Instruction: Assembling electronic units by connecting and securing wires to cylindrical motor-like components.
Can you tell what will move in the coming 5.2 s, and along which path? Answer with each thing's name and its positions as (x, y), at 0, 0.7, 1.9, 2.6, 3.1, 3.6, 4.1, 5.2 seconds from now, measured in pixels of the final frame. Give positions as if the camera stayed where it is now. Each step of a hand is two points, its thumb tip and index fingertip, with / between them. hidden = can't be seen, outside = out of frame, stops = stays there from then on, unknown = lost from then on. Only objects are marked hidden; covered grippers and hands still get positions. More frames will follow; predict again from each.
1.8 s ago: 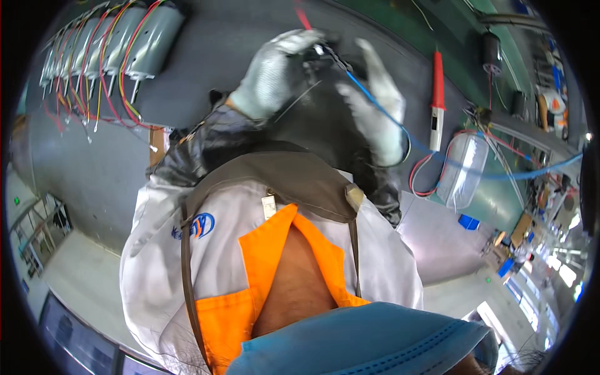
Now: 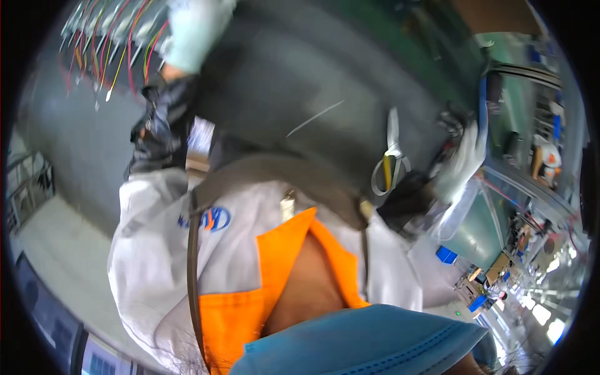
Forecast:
yellow-handled scissors: (391, 157) hidden hidden (391, 143) (402, 178) stops
gray cylindrical motor with wires: hidden outside (291, 78) (279, 80) (284, 108) (300, 113) (296, 118) (297, 120)
white cable tie: hidden hidden hidden hidden hidden (447, 170) (334, 100) (326, 64)
left hand: outside (227, 130)/(231, 119) (292, 27)/(269, 64) (293, 45)/(268, 57) (305, 75)/(281, 72) (325, 74)/(289, 82) (315, 67)/(280, 89) (325, 74)/(318, 72)
right hand: (470, 127)/(477, 107) outside (314, 97)/(315, 92) (383, 140)/(402, 126) (451, 174)/(454, 176) (453, 173)/(451, 165) (315, 120)/(317, 104) (324, 113)/(323, 95)

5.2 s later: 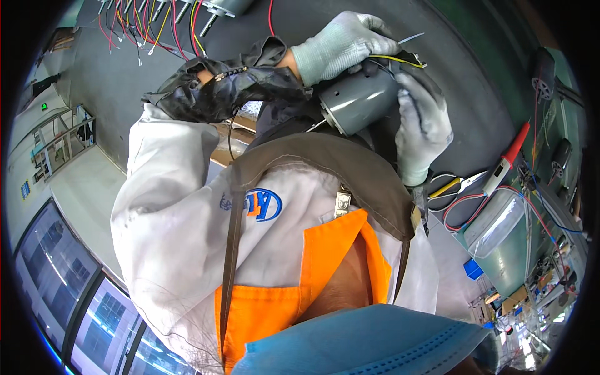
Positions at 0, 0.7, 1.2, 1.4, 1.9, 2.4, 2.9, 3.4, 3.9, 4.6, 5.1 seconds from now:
yellow-handled scissors: (455, 187) (455, 187) (455, 187) (455, 187) (455, 187) (455, 187) (450, 190) (447, 161) (449, 152) (452, 163) (452, 163)
gray cylindrical motor with wires: (366, 97) (370, 107) (374, 118) (377, 116) (378, 121) (357, 127) (372, 115) outside stops
white cable tie: (405, 41) (429, 70) (434, 79) (433, 89) (452, 79) (429, 95) (467, 114) (444, 71) (322, 60) hidden hidden
left hand: (403, 53)/(394, 49) (408, 70)/(404, 62) (430, 82)/(434, 65) (421, 79)/(432, 59) (424, 99)/(426, 88) (395, 109)/(414, 103) (452, 114)/(446, 100) (454, 48)/(454, 66) (373, 36)/(409, 37) outside (422, 98)/(423, 103)
right hand: (397, 96)/(399, 75) (447, 83)/(455, 63) (446, 89)/(449, 78) (451, 100)/(444, 96) (476, 79)/(462, 70) (462, 63)/(456, 61) (423, 199)/(452, 190) (428, 169)/(440, 146) (439, 158)/(459, 138) (481, 98)/(481, 86) (475, 133)/(471, 127)

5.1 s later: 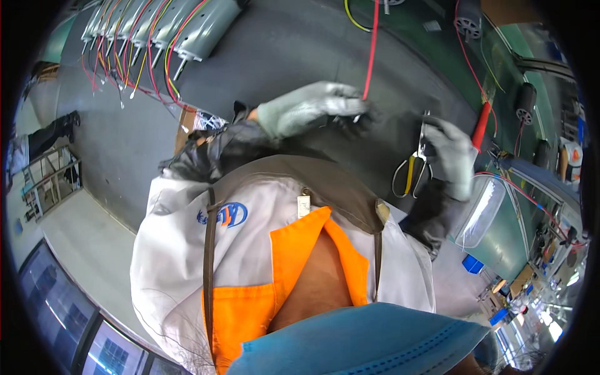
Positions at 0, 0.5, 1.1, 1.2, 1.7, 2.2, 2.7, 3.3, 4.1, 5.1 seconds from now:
red and white test probe: (481, 127) (481, 127) (481, 127) (481, 127) (477, 129) (433, 59) (475, 149) stops
alligator clip with blue lead: hidden (401, 102) (409, 106) (405, 105) (383, 90) (377, 90) (378, 99) (415, 109) (462, 127) (462, 127)
gray cylindrical motor with wires: (468, 19) (468, 19) (468, 19) (468, 19) (468, 19) (468, 19) (468, 19) (468, 19) (383, 92) (335, 96)
left hand: (363, 106)/(369, 112) (388, 58)/(398, 68) (403, 76)/(411, 89) (401, 76)/(408, 88) (357, 53)/(375, 54) (349, 52)/(368, 52) (359, 57)/(373, 69) (312, 130)/(319, 118) (365, 70)/(375, 49) (365, 51)/(343, 71)
right hand: (430, 128)/(426, 124) (400, 119)/(422, 91) (404, 119)/(434, 96) (400, 116)/(429, 93) (466, 149)/(478, 143) (443, 86)/(446, 72) (421, 163)/(449, 132) (438, 24)/(471, 19) (365, 117)/(404, 93) (247, 148)/(247, 135)

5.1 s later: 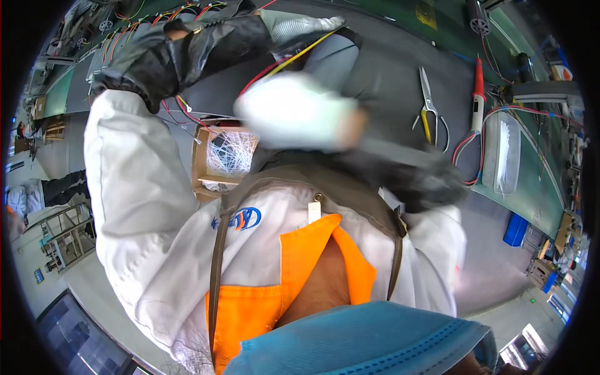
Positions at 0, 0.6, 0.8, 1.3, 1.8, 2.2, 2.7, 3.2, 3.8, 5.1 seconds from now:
gray cylindrical motor with wires: (331, 61) (332, 76) (339, 88) (340, 90) (336, 80) (331, 81) (338, 94) (342, 96) (341, 98) (344, 108)
white cable tie: hidden hidden hidden (522, 140) (376, 83) (366, 73) (377, 58) (386, 63) (383, 63) (390, 67)
left hand: (346, 22)/(334, 52) (329, 45)/(317, 48) (336, 58)/(327, 57) (326, 73)/(327, 58) (352, 57)/(325, 68) (341, 48)/(324, 68) (360, 62)/(356, 59) (371, 65)/(369, 61) (370, 65)/(366, 61) (368, 80)/(369, 71)
right hand: (258, 120)/(257, 109) (503, 137)/(498, 131) (499, 138)/(501, 137) (518, 143)/(520, 140) (394, 83)/(390, 73) (350, 96)/(338, 79) (388, 61)/(388, 47) (391, 64)/(386, 49) (390, 65)/(387, 51) (410, 63)/(404, 60)

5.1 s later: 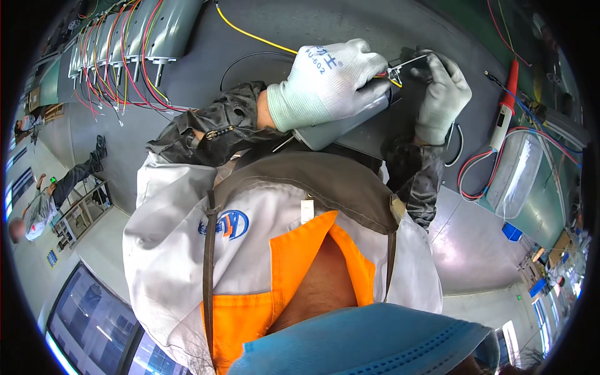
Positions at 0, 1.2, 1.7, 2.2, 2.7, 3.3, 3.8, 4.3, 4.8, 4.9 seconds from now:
yellow-handled scissors: (454, 142) (440, 144) (427, 131) (444, 114) (458, 117) stops
red and white test probe: (505, 106) (505, 106) (505, 106) (505, 106) (505, 106) (505, 106) (505, 106) (505, 106) (511, 94) (501, 73)
alligator clip with blue lead: (491, 78) (491, 78) (491, 78) (491, 78) (491, 78) (412, 77) (417, 83) (426, 86) (380, 46) (376, 49)
gray cylindrical motor with wires: (341, 122) (341, 116) (335, 110) (335, 110) outside hidden hidden hidden hidden hidden
white cable tie: (410, 62) (440, 72) (404, 44) hidden hidden hidden hidden hidden hidden hidden
left hand: (377, 81)/(380, 68) (416, 91)/(422, 73) (392, 37)/(412, 29) (246, 101)/(287, 72) outside (356, 62)/(372, 73) (400, 40)/(417, 49) (406, 56)/(425, 63) (322, 23)/(351, 17) (322, 24)/(352, 20)
right hand: (437, 57)/(431, 50) (422, 177)/(446, 153) (413, 149)/(430, 109) (434, 128)/(447, 111) (384, 3)/outside (430, 106)/(425, 98) (427, 99)/(452, 62) (426, 100)/(455, 66) (500, 106)/(513, 101) (497, 95)/(508, 86)

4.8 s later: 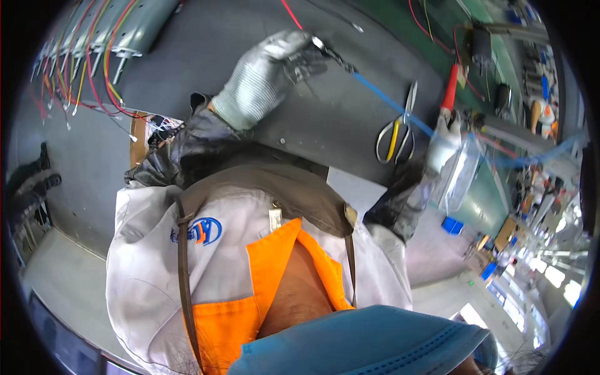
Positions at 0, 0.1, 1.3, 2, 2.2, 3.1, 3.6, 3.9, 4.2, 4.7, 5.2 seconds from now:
red and white test probe: (448, 103) (441, 85) (451, 127) stops
alligator clip with blue lead: (339, 60) (335, 62) (320, 98) hidden hidden hidden (444, 87) stops
gray cylindrical motor with wires: outside outside outside outside outside (281, 97) (267, 72) (268, 82) (283, 92) (275, 89) (253, 96)
white cable tie: hidden hidden hidden hidden hidden hidden hidden hidden hidden (461, 156) (285, 69)
left hand: (291, 35)/(315, 32) (291, 36)/(316, 35) (280, 24)/(281, 38) (325, 29)/(329, 7) (280, 17)/(268, 4) (287, 24)/(276, 59) (264, 25)/(256, 28) (273, 41)/(266, 34) (289, 45)/(276, 43) (288, 43)/(256, 58) (286, 33)/(248, 65)
right hand: (437, 114)/(450, 109) (435, 104)/(447, 96) (376, 149)/(377, 113) outside outside (296, 98)/(302, 87) (360, 147)/(348, 129) (455, 157)/(461, 153) (465, 158)/(466, 159) (456, 158)/(461, 156) (309, 86)/(309, 65)

